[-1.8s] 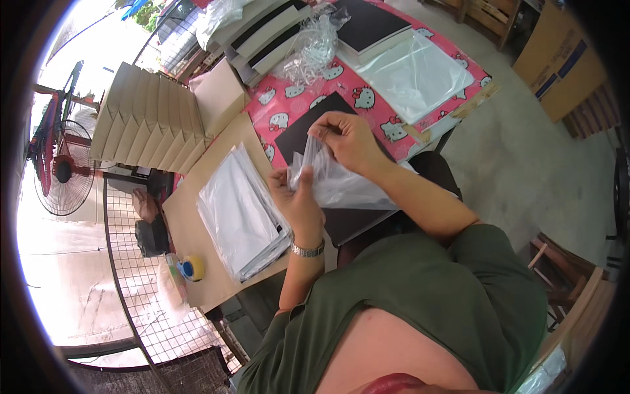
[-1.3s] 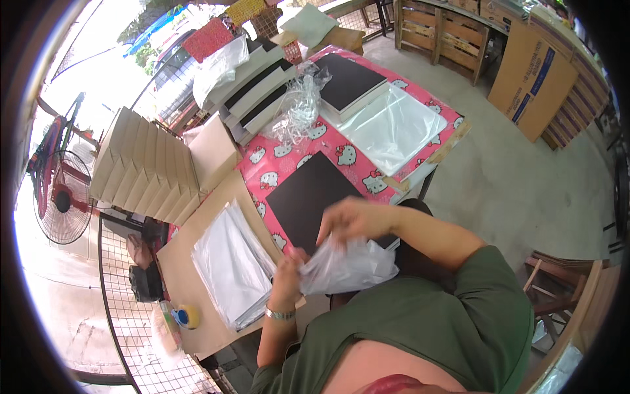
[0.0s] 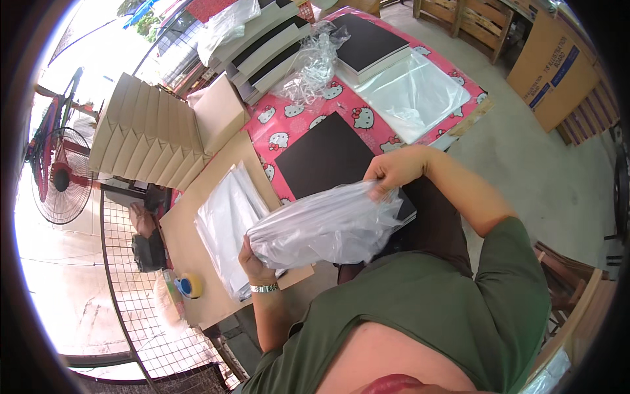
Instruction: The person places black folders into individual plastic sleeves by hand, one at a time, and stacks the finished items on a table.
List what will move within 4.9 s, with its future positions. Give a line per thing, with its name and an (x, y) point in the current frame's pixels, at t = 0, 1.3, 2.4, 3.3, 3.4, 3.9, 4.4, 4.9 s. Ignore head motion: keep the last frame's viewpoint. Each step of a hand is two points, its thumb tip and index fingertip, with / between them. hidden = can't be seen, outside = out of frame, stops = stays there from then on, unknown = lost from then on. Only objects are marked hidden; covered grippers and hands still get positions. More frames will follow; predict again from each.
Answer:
black board: (333, 165) (329, 169) (345, 195) (238, 229) (241, 222) stops
clear plastic sleeve: (323, 219) (281, 119) (344, 192) (238, 229) (241, 222) stops
clear plastic sleeve: hidden (305, 215) (369, 249) (261, 310) (256, 303) (331, 214) (364, 217) (324, 198)
left hand: (247, 234)/(265, 221) (238, 146)/(242, 146) (328, 268)/(334, 268) (218, 289)/(210, 275) (251, 275)/(243, 257) (305, 215)/(291, 195) (303, 245)/(312, 234) (277, 230)/(276, 215)
right hand: (374, 198)/(373, 200) (313, 84)/(315, 88) (406, 221)/(408, 220) (280, 254)/(279, 228) (270, 257)/(254, 215) (318, 165)/(321, 168) (366, 150)/(357, 164) (368, 161)/(369, 168)

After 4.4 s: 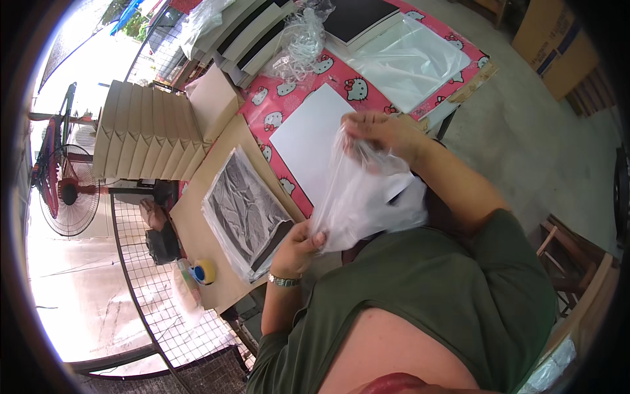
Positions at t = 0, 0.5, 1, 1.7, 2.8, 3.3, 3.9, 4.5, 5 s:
white board: (320, 143) (320, 143) (320, 143) (294, 134) (322, 199) (222, 163) (231, 212) stops
clear plastic sleeve: (364, 192) (309, 168) (286, 111) (247, 87) (321, 200) (222, 163) (231, 212) stops
clear plastic sleeve: hidden hidden hidden hidden hidden hidden (417, 58) (394, 116) (361, 171)
left hand: (299, 223)/(310, 211) (274, 210)/(274, 194) (248, 148)/(256, 138) (207, 136)/(212, 132) (305, 216)/(298, 207) (244, 217)/(240, 214) (243, 253)/(231, 256) (373, 173)/(356, 137) (324, 165)/(327, 150)
right hand: (353, 125)/(343, 140) (356, 135)/(358, 143) (330, 78)/(322, 76) (286, 44)/(283, 48) (376, 161)/(366, 145) (279, 157)/(275, 139) (390, 48)/(400, 37) (388, 167)/(385, 162) (344, 153)/(345, 150)

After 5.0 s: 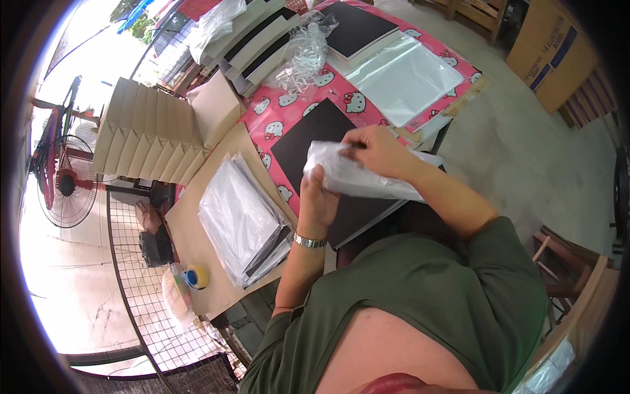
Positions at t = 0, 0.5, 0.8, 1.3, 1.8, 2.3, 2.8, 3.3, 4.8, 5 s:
black board: (315, 143) (315, 143) (315, 143) (315, 143) (315, 143) (315, 143) (344, 162) (284, 144) (226, 190) (231, 211)
clear plastic sleeve: (359, 175) (349, 184) (349, 191) (320, 231) (352, 194) (315, 165) (299, 132) (247, 98) (227, 190) (231, 210)
clear plastic sleeve: hidden hidden hidden hidden hidden (335, 228) (321, 203) (247, 193) (297, 259) (285, 275)
left hand: (325, 168)/(328, 155) (307, 175)/(299, 167) (304, 169)/(299, 160) (238, 206)/(265, 195) (308, 250)/(308, 238) (241, 215)/(257, 206) (270, 149)/(270, 152) (194, 138)/(195, 142) (241, 247)/(237, 249) (231, 267)/(223, 270)
right hand: (344, 157)/(345, 155) (335, 152)/(338, 148) (324, 157)/(331, 155) (321, 204)/(320, 205) (355, 112)/(345, 117) (351, 113)/(341, 107) (329, 104)/(330, 99) (283, 40)/(280, 44) (263, 191)/(273, 179) (255, 219)/(265, 211)

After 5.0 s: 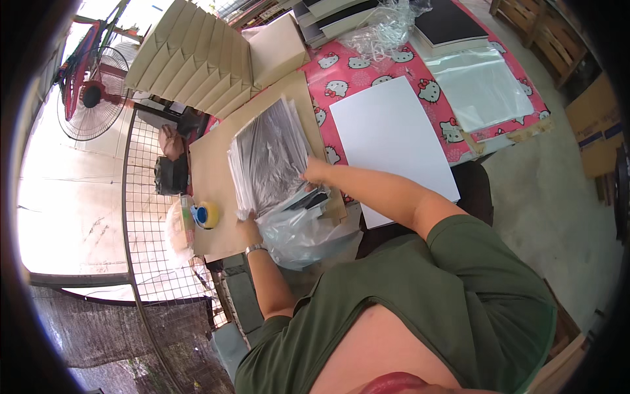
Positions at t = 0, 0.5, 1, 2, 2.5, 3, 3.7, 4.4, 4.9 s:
white board: (392, 143) (392, 143) (392, 143) (392, 143) (392, 143) (395, 153) (375, 120) (401, 161) (343, 149)
clear plastic sleeve: (303, 236) (341, 190) (380, 178) (390, 159) (393, 128) (370, 101) (352, 93) (402, 161) (342, 150)
clear plastic sleeve: hidden hidden hidden hidden (384, 206) (366, 165) (296, 186) (363, 205) (343, 222)
left hand: (250, 213)/(241, 213) (323, 163)/(324, 143) (357, 144)/(354, 139) (326, 178)/(333, 173) (331, 157)/(338, 156) (331, 108)/(330, 111) (247, 108)/(259, 106) (356, 218)/(358, 217) (311, 217)/(310, 215)
right hand: (295, 172)/(305, 167) (347, 151)/(333, 125) (384, 100)/(384, 110) (445, 90)/(435, 87) (439, 82)/(431, 72) (407, 79)/(408, 77) (458, 52)/(431, 36) (450, 193)/(454, 188) (402, 205)/(403, 204)

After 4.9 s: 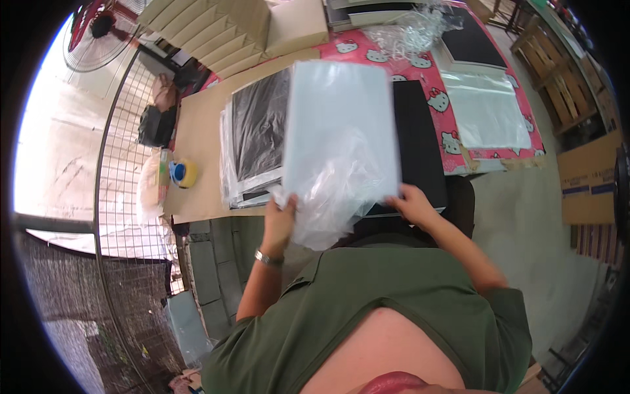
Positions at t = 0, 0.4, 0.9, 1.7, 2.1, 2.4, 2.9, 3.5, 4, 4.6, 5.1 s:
white board: (340, 133) (272, 129) (280, 125) stops
clear plastic sleeve: (340, 133) (272, 129) (280, 125) stops
clear plastic sleeve: (325, 207) (267, 224) (373, 186) (407, 169) (451, 202) (467, 220) (485, 235) (494, 290) (499, 325) (501, 324) (512, 312)
left hand: (292, 196)/(292, 193) (223, 183)/(211, 172) (351, 147)/(353, 129) (378, 137)/(383, 126) (431, 161)/(432, 128) (456, 171)/(462, 144) (474, 202)/(474, 180) (506, 260)/(515, 238) (535, 294)/(534, 287) (531, 261)/(532, 262) (515, 242)/(517, 244)
right hand: (387, 201)/(388, 201) (305, 161)/(317, 156) (383, 142)/(378, 117) (417, 136)/(417, 126) (459, 170)/(458, 154) (489, 193)/(493, 177) (507, 200)/(512, 192) (534, 280)/(539, 275) (512, 327)/(515, 319) (510, 359)/(513, 347) (526, 354)/(526, 346)

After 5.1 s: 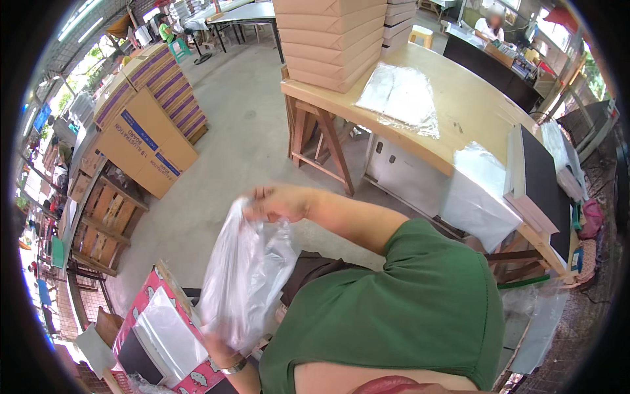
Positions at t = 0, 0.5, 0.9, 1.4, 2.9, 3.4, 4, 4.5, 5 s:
black board: outside outside outside outside outside (256, 383) outside outside outside
clear plastic sleeve: (246, 276) (247, 265) (242, 276) (246, 271) (246, 384) outside outside outside outside
clear plastic sleeve: hidden hidden hidden hidden (292, 389) outside outside outside (314, 390)
left hand: (211, 325)/(212, 307) (210, 317)/(222, 312) (180, 320)/(188, 298) (188, 324)/(198, 308) outside outside outside outside outside
right hand: (249, 223)/(246, 229) (265, 212)/(263, 217) (286, 240)/(278, 241) (288, 212)/(270, 207) (212, 352)/(204, 360) outside/(201, 392) outside outside (225, 364)/(224, 367)

